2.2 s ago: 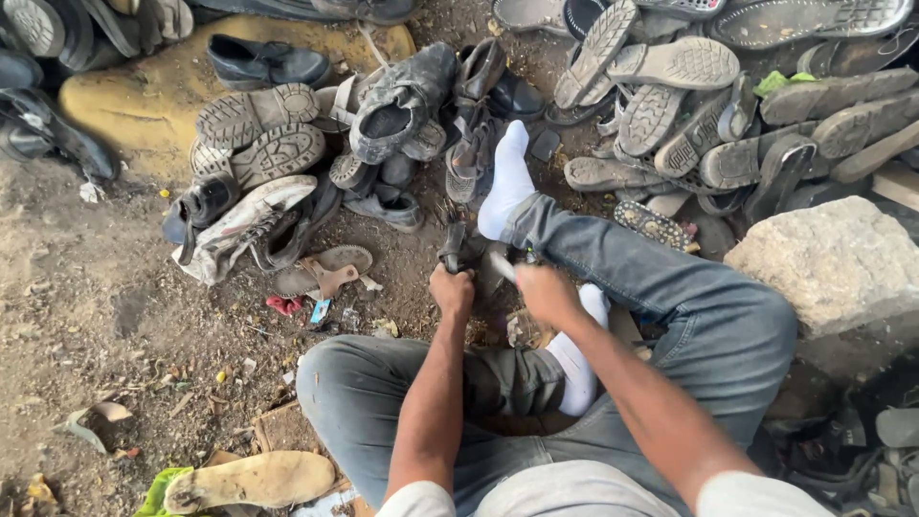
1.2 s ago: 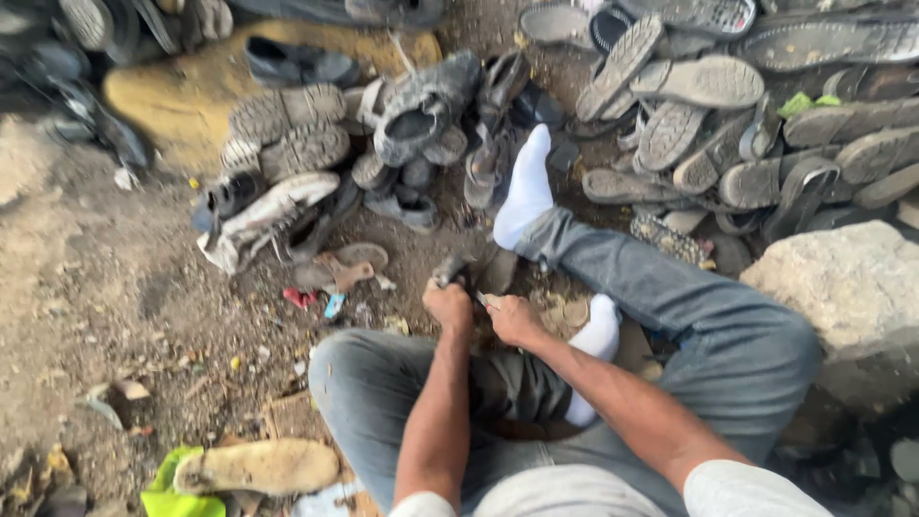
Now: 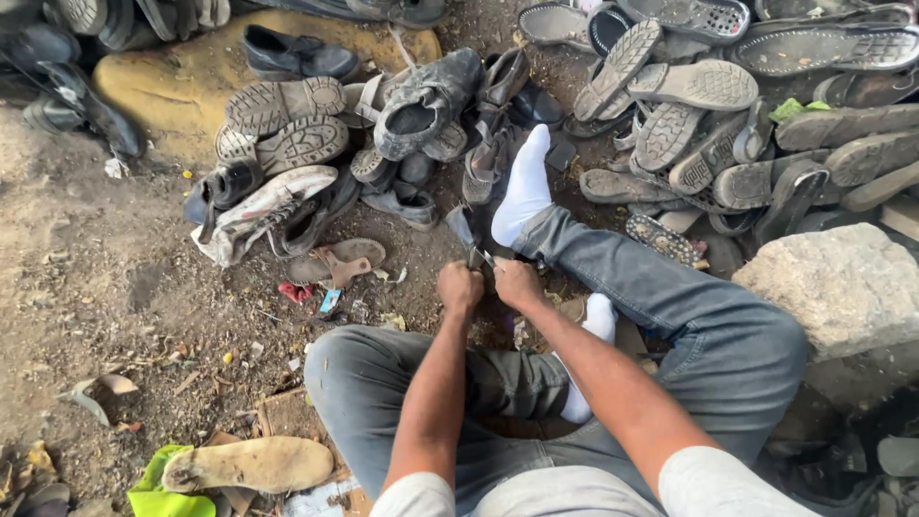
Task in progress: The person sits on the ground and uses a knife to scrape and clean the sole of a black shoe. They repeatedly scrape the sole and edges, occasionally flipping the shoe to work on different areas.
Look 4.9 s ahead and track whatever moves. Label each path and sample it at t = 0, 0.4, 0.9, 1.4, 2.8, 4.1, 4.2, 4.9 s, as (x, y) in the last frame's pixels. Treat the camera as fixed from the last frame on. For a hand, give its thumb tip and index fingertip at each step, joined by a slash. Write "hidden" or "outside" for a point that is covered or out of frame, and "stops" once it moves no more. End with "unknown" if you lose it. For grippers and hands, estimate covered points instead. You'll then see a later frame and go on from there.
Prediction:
red-handled knife: (490, 260) (494, 285) (500, 278) (487, 279) (515, 278) (534, 264) (537, 277) (519, 265)
small black shoe: (468, 237) (463, 249) (466, 252) (464, 247) (492, 260) (508, 278) (512, 291) hidden
brown sandal with tan strap: (337, 261) (337, 261) (337, 261) (337, 261) (337, 261) (337, 260) (342, 260) (459, 250)
left hand: (472, 271)/(471, 270) (462, 272)/(461, 273) (478, 276)/(476, 276) (470, 274)/(469, 269) (497, 283)/(478, 262) (363, 251)/(331, 252) (366, 250)/(322, 250) (434, 245)/(450, 245)
right hand: (491, 266)/(489, 258) (501, 296)/(497, 287) (507, 288)/(505, 275) (491, 283)/(487, 273) (523, 288)/(522, 287) (513, 286)/(523, 289) (524, 297)/(534, 299) (497, 267)/(504, 256)

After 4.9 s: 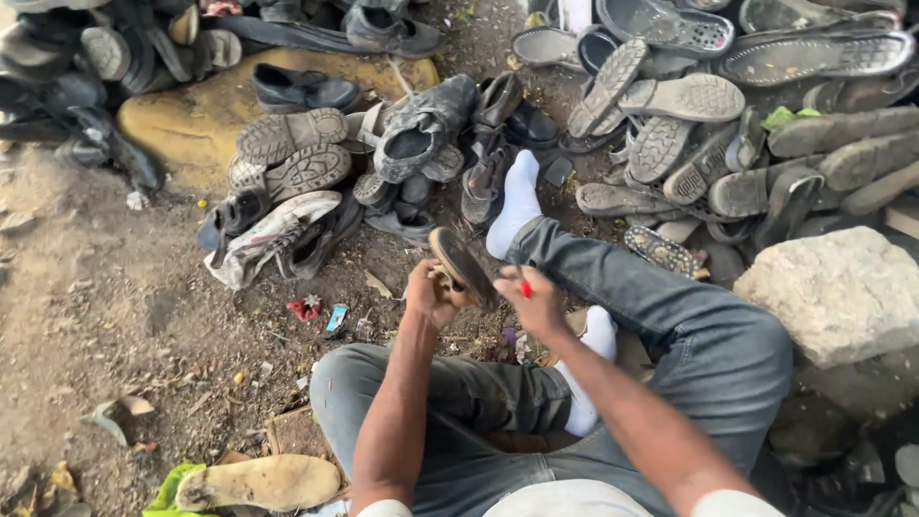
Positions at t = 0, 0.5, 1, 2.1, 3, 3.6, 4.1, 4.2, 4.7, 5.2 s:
red-handled knife: (521, 280) (542, 263) (516, 249) (546, 263) (540, 270) (547, 275) (561, 261) (565, 258) (522, 276) (539, 258)
brown sandal with tan strap: (461, 267) (500, 273) (489, 273) (483, 275) (486, 270) (485, 258) (502, 271) (503, 275) (502, 294) (494, 271)
left hand: (437, 263)/(453, 262) (509, 290)/(486, 270) (507, 294)/(469, 246) (478, 265)/(472, 241) (480, 257)/(470, 257) (480, 256)/(451, 243) (469, 256)/(443, 249) (464, 256)/(452, 248) (487, 279)/(486, 269) (489, 286)/(481, 252)
right hand: (500, 283)/(507, 271) (503, 270)/(504, 258) (501, 263)/(510, 263) (519, 283)/(536, 284) (520, 286)/(539, 300) (519, 294)/(545, 299) (530, 276)/(542, 278) (537, 272)/(552, 276) (513, 290)/(513, 284) (508, 270)/(512, 265)

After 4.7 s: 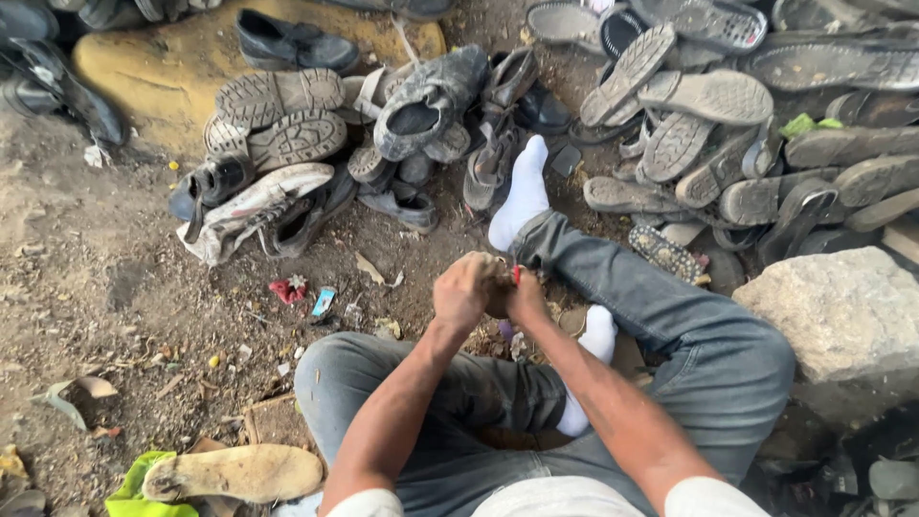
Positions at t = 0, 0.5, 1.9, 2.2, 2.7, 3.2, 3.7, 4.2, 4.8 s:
red-handled knife: (515, 264) (537, 249) (579, 217) (552, 221) (547, 220) (520, 226) (569, 258) (545, 278) (617, 316)
brown sandal with tan strap: (495, 283) (489, 259) (517, 250) (511, 253) (519, 247) (503, 246) (494, 274) (494, 292) (563, 284)
left hand: (483, 267)/(483, 258) (483, 274)/(478, 239) (505, 273)/(505, 253) (499, 265)/(506, 256) (494, 248)/(503, 257) (487, 249)/(490, 244) (432, 250)/(452, 262) (449, 241)/(465, 259) (393, 213)/(405, 224)
right hand: (505, 278)/(505, 272) (504, 260)/(509, 254) (534, 237)/(544, 230) (511, 250)/(535, 227) (512, 253)/(538, 227) (487, 249)/(515, 222) (518, 280)/(537, 252) (518, 297)/(527, 306) (581, 317)/(588, 326)

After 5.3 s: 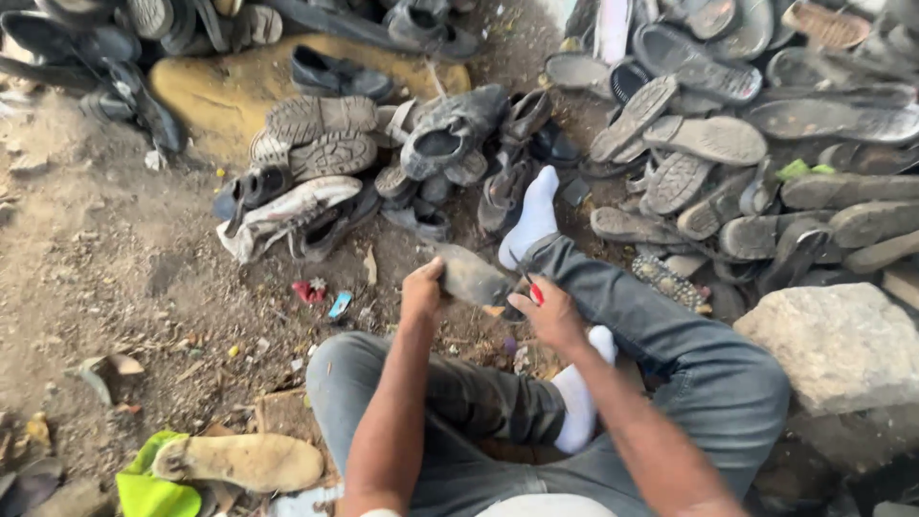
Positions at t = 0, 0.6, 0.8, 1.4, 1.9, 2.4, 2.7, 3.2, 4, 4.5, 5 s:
red-handled knife: (531, 284) (765, 204) (697, 233) (545, 297) (520, 307) (472, 292) (488, 310) (481, 310) (510, 331) (508, 335) hidden
brown sandal with tan strap: (474, 279) (719, 212) hidden hidden hidden hidden hidden hidden hidden hidden hidden
small dusty black shoe: (416, 218) (416, 218) (424, 219) (471, 266) (472, 268) (476, 262) (475, 263) (477, 267) (509, 284) (517, 283) (532, 284)
left hand: (436, 262)/(449, 266) (447, 225)/(434, 223) (433, 255)/(428, 256) (452, 289)/(454, 282) (474, 290)/(471, 285) (470, 304)/(472, 301) (471, 307)/(471, 301) (467, 305)/(468, 299) (506, 313)/(509, 310) (500, 299)/(509, 303) (496, 313)/(510, 301)
right hand: (511, 300)/(527, 290) (718, 212)/(702, 217) (565, 299)/(553, 311) (544, 314)/(551, 316) (529, 317)/(530, 311) (482, 297)/(484, 303) (504, 323)/(503, 323) (485, 317)/(486, 318) (512, 351)/(512, 351) (505, 348)/(503, 342) (506, 332)/(512, 325)

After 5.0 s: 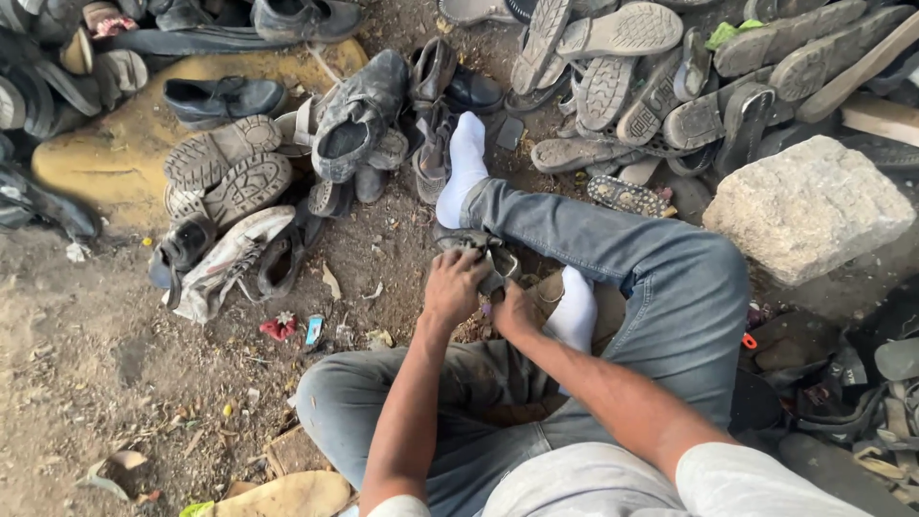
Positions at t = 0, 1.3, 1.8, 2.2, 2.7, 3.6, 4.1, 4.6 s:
red-handled knife: hidden (479, 289) (485, 291) (485, 284) (486, 311) (481, 285) (477, 270) (504, 179)
small dusty black shoe: (480, 254) (458, 264) (443, 255) (452, 252) (454, 258) (468, 259) (454, 276) (463, 263)
left hand: (474, 281)/(484, 264) (460, 246)/(457, 253) (437, 228)/(439, 229) (474, 261)/(462, 258) (460, 258)/(461, 252) (442, 250)/(455, 242) (447, 268)/(439, 272) (452, 268)/(416, 237)
right hand: (493, 294)/(497, 285) (482, 289)/(484, 290) (492, 300)/(491, 298) (490, 291)/(493, 289) (487, 316)/(491, 324) (489, 313)/(492, 322) (491, 288)/(493, 271) (475, 212)/(484, 202)

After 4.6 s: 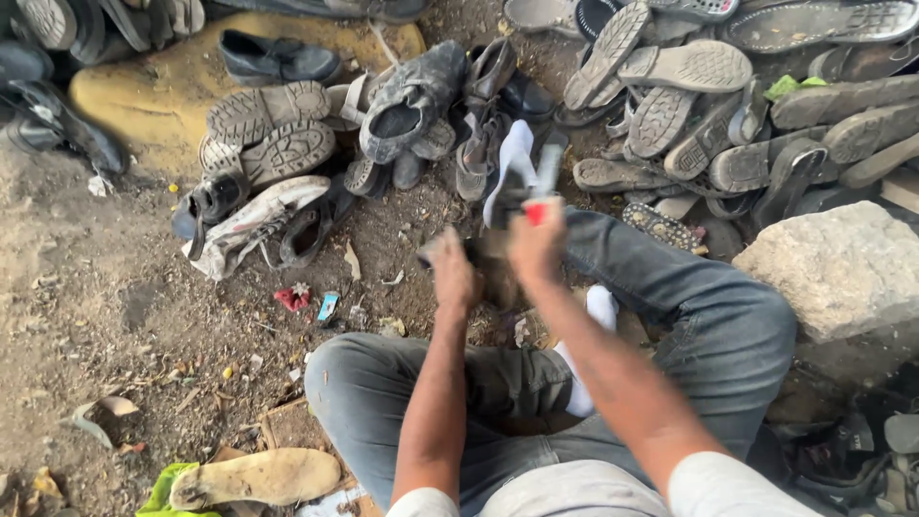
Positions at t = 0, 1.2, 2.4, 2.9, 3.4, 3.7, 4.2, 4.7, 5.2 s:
red-handled knife: (541, 190) (475, 250) (500, 307) (540, 274) (543, 257) (808, 145) (553, 209) (524, 199) (528, 237)
small dusty black shoe: (481, 266) (477, 280) (496, 292) (252, 400) hidden hidden hidden hidden hidden
large dusty grey-black shoe: (411, 102) (411, 102) (411, 102) (411, 102) (411, 102) (411, 102) (420, 185) (465, 235) (486, 272)
shoe sole with brown inside: hidden hidden (498, 269) (498, 269) (510, 278) (697, 166) hidden hidden hidden
left hand: (468, 268)/(439, 232) (469, 260)/(466, 270) (481, 309)/(477, 315) (237, 435)/(222, 423) (242, 409)/(211, 404) (423, 175)/(410, 148) (427, 241)/(423, 239) (466, 287)/(458, 292) (476, 247)/(477, 246)
right hand: (507, 217)/(517, 208) (488, 263)/(489, 266) (515, 317)/(516, 317) (534, 290)/(548, 289) (526, 293)/(532, 296) (699, 194)/(705, 201) (532, 198)/(522, 196) (498, 192)/(476, 187) (515, 248)/(528, 255)

